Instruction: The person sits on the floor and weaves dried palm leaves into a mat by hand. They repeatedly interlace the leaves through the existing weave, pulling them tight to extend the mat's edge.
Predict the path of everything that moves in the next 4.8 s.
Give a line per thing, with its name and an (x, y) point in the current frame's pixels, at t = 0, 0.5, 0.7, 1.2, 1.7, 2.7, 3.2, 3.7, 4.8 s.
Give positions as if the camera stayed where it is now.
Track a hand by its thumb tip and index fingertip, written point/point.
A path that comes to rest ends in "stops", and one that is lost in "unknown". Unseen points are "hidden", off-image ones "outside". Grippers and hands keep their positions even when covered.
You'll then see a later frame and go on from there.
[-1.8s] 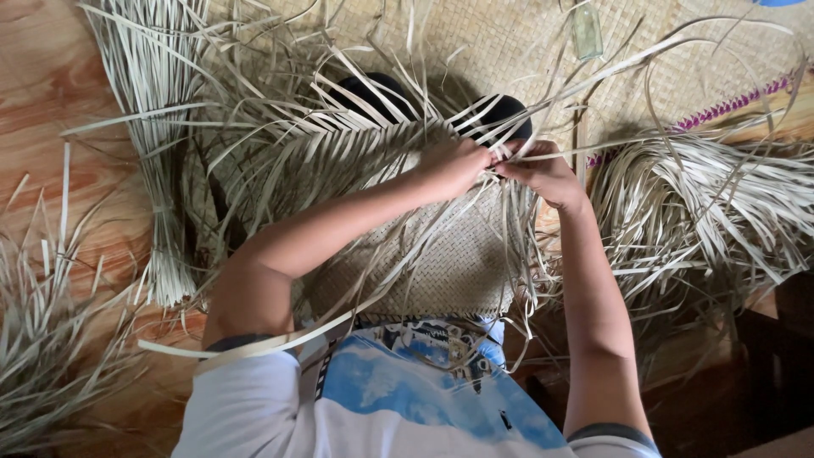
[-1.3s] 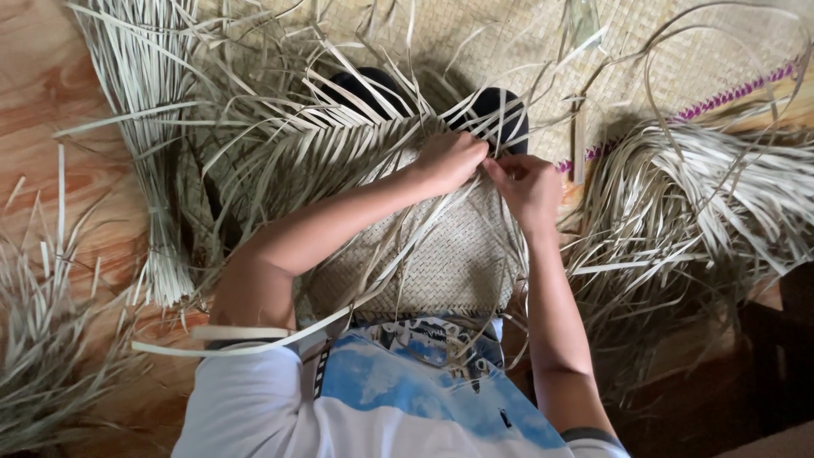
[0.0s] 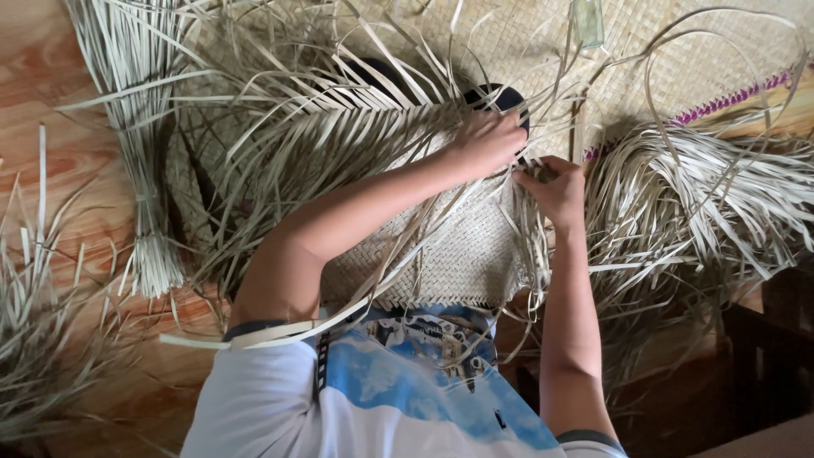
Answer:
left hand: (505, 148)/(509, 146) (509, 164)/(517, 158) (507, 164)/(514, 159) (506, 158)/(516, 154) (511, 160)/(508, 155) (503, 150)/(532, 134) (498, 144)/(539, 123) (496, 141)/(543, 123) (497, 146)/(500, 153)
right hand: (515, 175)/(530, 172) (513, 182)/(521, 173) (514, 185)/(523, 174) (500, 186)/(520, 171) (518, 169)/(517, 178) (504, 172)/(511, 167) (514, 158)/(514, 163) (500, 166)/(505, 163) (511, 151)/(511, 156)

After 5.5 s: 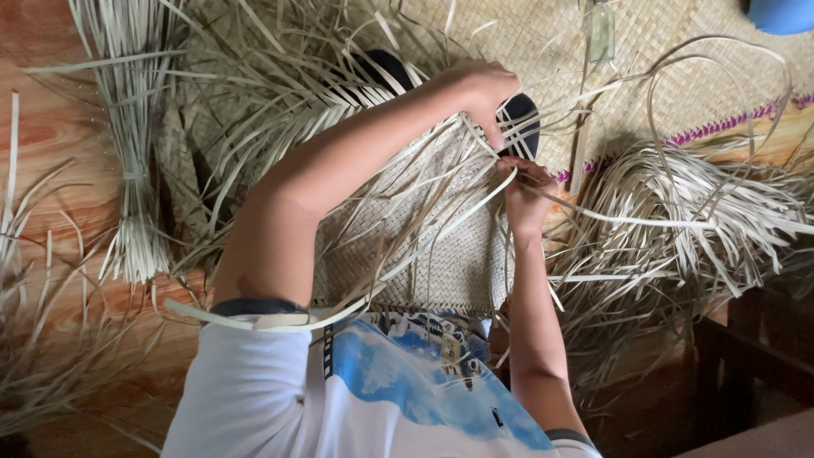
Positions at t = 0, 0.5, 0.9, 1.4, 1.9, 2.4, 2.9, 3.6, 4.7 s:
left hand: (498, 150)/(500, 92) (496, 151)/(546, 108) (497, 149)/(544, 121) (501, 152)/(538, 120) (487, 148)/(528, 102) (489, 138)/(490, 128) (485, 142)/(491, 111) (490, 131)/(484, 126) (492, 123)/(479, 115)
right hand: (501, 162)/(503, 158) (504, 159)/(508, 157) (502, 161)/(505, 157) (515, 150)/(511, 158) (503, 153)/(499, 149) (511, 140)/(506, 150) (496, 149)/(498, 141) (500, 140)/(505, 125) (492, 131)/(500, 133)

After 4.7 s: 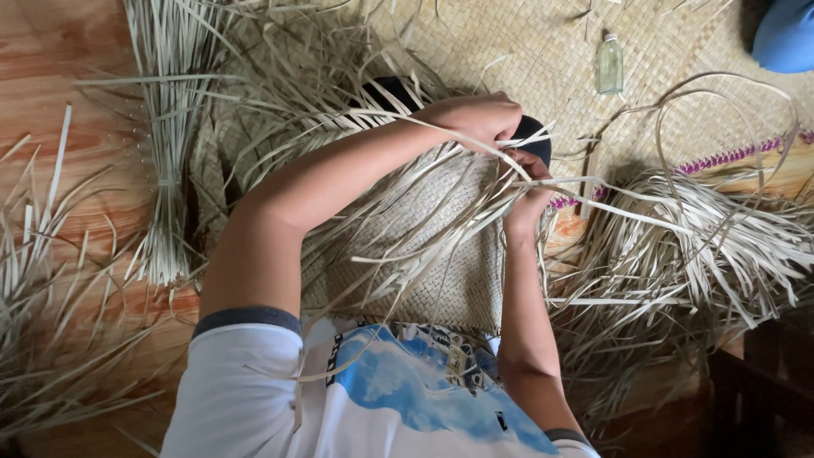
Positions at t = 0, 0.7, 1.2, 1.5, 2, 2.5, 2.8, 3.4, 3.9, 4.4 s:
partly woven palm leaf mat: (397, 229) (393, 235) (393, 231) (392, 231) (388, 234) (385, 236) (385, 237) (396, 233) (404, 231) (422, 220)
left hand: (500, 150)/(488, 142) (490, 149)/(477, 145) (488, 148)/(490, 154) (487, 149)/(490, 155) (488, 135)/(494, 137) (483, 137)/(491, 144) (489, 138)/(494, 137) (483, 143)/(491, 133) (485, 184)/(490, 186) (485, 240)/(471, 229)
right hand: (499, 157)/(507, 159) (493, 162)/(506, 159) (489, 158)/(495, 163) (485, 159)/(490, 159) (477, 164)/(491, 150) (491, 151)/(495, 154) (477, 148)/(483, 146) (488, 141)/(491, 139) (502, 147)/(506, 138) (571, 99)/(558, 119)

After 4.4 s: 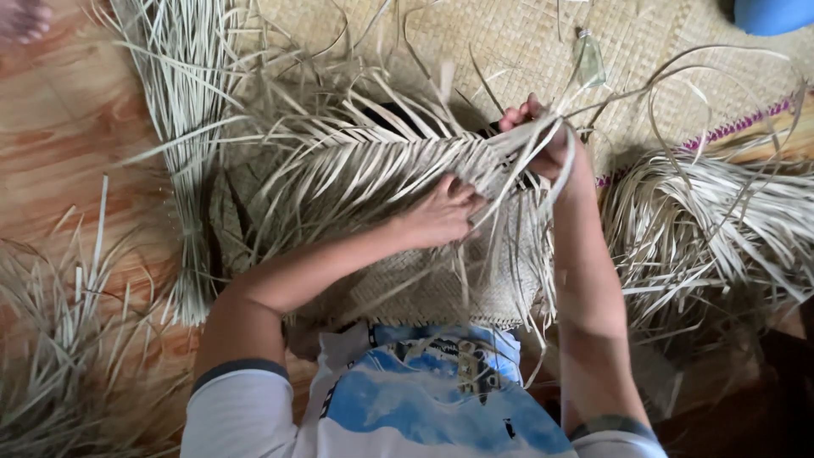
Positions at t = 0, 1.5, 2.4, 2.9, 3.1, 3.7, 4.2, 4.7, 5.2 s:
partly woven palm leaf mat: (407, 232) (421, 234) (418, 240) (422, 238) (421, 237) (416, 235) (418, 233) (417, 233) (412, 228)
left hand: (469, 242)/(456, 234) (406, 346)/(440, 333) (513, 185)/(520, 186) (516, 189)/(512, 194) (506, 196)/(506, 202) (514, 200)/(505, 205) (515, 177)/(521, 177) (471, 164)/(472, 167) (478, 137)/(458, 112)
right hand: (528, 98)/(519, 118) (672, 38)/(652, 61) (523, 187)/(527, 189) (518, 202)/(523, 201) (519, 199)/(524, 197) (509, 200)/(520, 184) (515, 201)/(523, 193) (514, 196)/(524, 200) (515, 195)/(531, 182)

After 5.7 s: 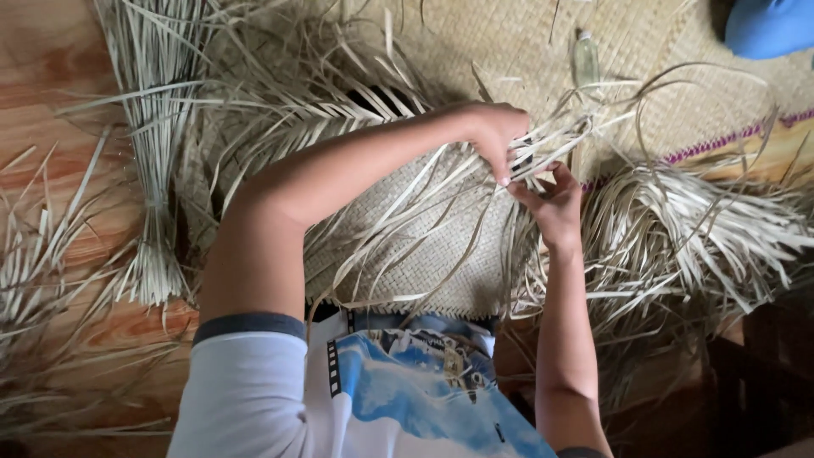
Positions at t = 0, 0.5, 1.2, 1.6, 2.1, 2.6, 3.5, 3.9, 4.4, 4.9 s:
partly woven palm leaf mat: (401, 219) (423, 226) (417, 225) (418, 223) (416, 227) stops
left hand: (506, 194)/(506, 157) (536, 190)/(541, 168) (518, 192)/(515, 169) (510, 193)/(515, 174) (508, 195)/(514, 172) (503, 189)/(508, 175) (504, 195)/(513, 172) (506, 186)/(505, 169) (510, 182)/(505, 168) (515, 185)/(512, 172)
right hand: (506, 184)/(529, 167) (532, 198)/(556, 169) (498, 203)/(500, 202) (496, 203)/(495, 203) (499, 199)/(502, 201) (522, 193)/(518, 195) (491, 204)/(493, 209) (497, 198)/(499, 203) (525, 192)/(517, 199) (536, 187)/(528, 184)

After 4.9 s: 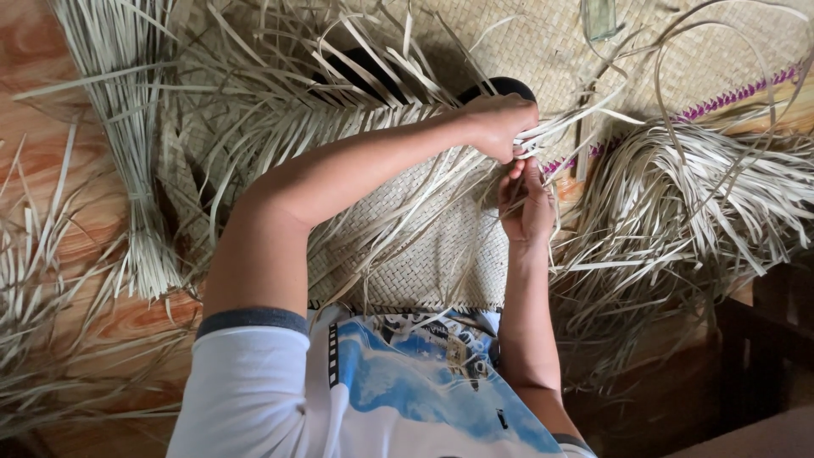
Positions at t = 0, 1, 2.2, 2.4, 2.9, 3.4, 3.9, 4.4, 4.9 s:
left hand: (510, 157)/(506, 142) (495, 150)/(502, 133) (498, 151)/(486, 136) (504, 145)/(489, 132) (500, 139)/(494, 131) (485, 136)/(509, 128) (480, 138)/(496, 114) (485, 143)/(483, 130) (485, 136)/(479, 124)
right hand: (532, 161)/(523, 157) (534, 161)/(526, 173) (518, 152)/(510, 155) (519, 148)/(513, 161) (483, 160)/(486, 175) (500, 170)/(496, 171) (480, 159)/(480, 169) (533, 139)/(524, 149) (504, 140)/(506, 141)

